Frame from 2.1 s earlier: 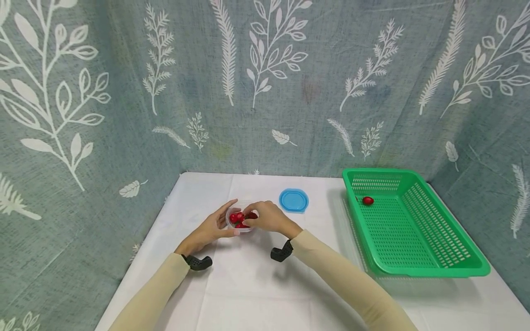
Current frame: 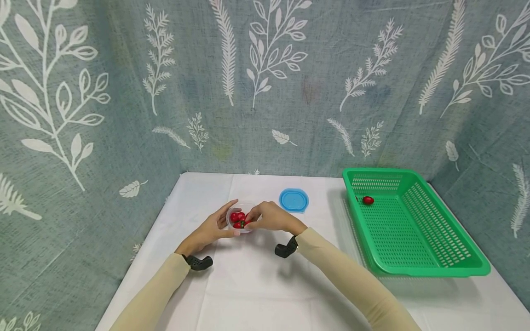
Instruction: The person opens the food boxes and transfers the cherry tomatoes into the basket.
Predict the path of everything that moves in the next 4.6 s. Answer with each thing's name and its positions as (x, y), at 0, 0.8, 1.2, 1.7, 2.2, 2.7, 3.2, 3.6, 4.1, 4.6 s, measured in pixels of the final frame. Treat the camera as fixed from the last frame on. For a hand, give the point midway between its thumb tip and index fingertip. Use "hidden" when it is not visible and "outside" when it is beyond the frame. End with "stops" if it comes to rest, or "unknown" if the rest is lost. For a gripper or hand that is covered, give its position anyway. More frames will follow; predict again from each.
red cherry tomato: hidden (253, 214) (266, 205) (286, 195) (309, 192) (330, 191) (350, 190) (362, 191) (374, 195) (380, 199)
right hand: (237, 226) (243, 215) (255, 207) (275, 198) (297, 194) (318, 193) (337, 192) (350, 193) (360, 194) (366, 199)

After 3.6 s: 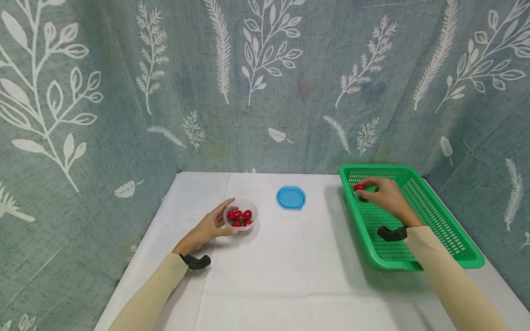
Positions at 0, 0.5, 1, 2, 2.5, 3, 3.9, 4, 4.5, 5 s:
red cherry tomato: (359, 188) (370, 191) (376, 195) (375, 210) stops
right hand: (346, 190) (357, 191) (362, 196) (353, 190) (330, 187) (302, 187) (254, 202) (250, 204) (235, 217) (229, 222)

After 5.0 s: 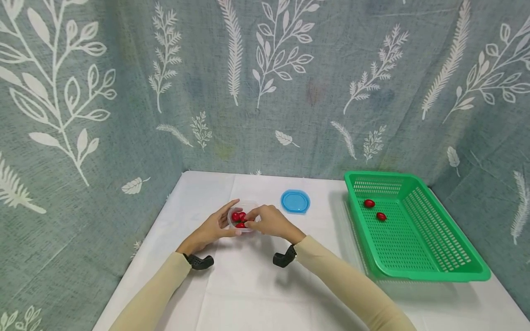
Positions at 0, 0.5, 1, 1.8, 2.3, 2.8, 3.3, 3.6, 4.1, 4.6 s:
red cherry tomato: hidden hidden hidden hidden (249, 219) (261, 206) (278, 194) (287, 193) (302, 189) (318, 187)
right hand: (235, 223) (231, 225) (230, 226) (231, 226) (237, 220) (248, 208) (265, 197) (274, 195) (289, 192) (305, 189)

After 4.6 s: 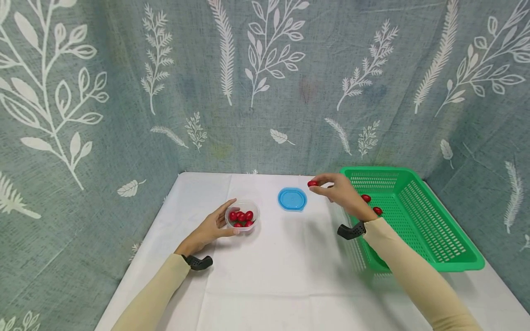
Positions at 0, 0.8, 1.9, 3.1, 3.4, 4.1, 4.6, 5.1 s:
red cherry tomato: (313, 184) (349, 183) (375, 189) (371, 205) stops
right hand: (300, 187) (335, 185) (361, 190) (359, 190) (344, 186) (305, 187) (279, 193) (262, 202)

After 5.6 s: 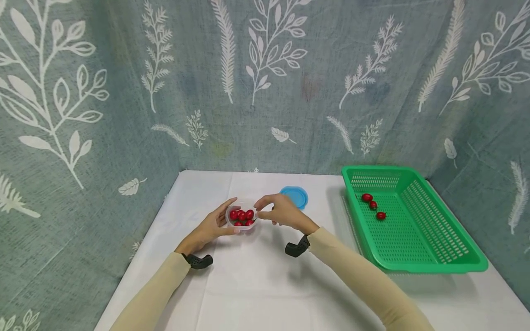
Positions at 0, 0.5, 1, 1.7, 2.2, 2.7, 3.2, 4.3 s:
red cherry tomato with green stem: (248, 222) (248, 222) hidden hidden (244, 221) (244, 220) (251, 213) (286, 190)
right hand: (246, 212) (237, 219) (236, 225) (232, 225) (234, 223) (234, 222) (239, 214) (273, 193)

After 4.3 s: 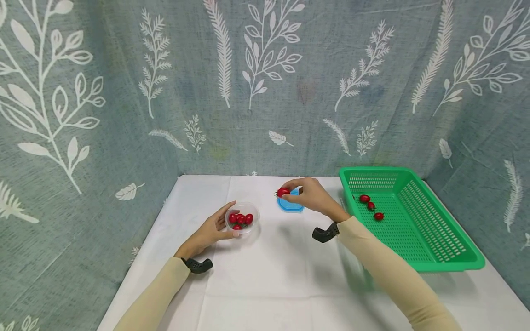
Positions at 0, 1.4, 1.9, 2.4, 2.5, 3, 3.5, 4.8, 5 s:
red cherry tomato with green stem: (283, 192) (335, 186) (354, 187) (367, 188) (369, 188) (373, 195) (373, 201) (359, 206) (359, 206)
right hand: (271, 195) (324, 187) (342, 188) (354, 188) (356, 188) (361, 197) (361, 201) (330, 186) (318, 186)

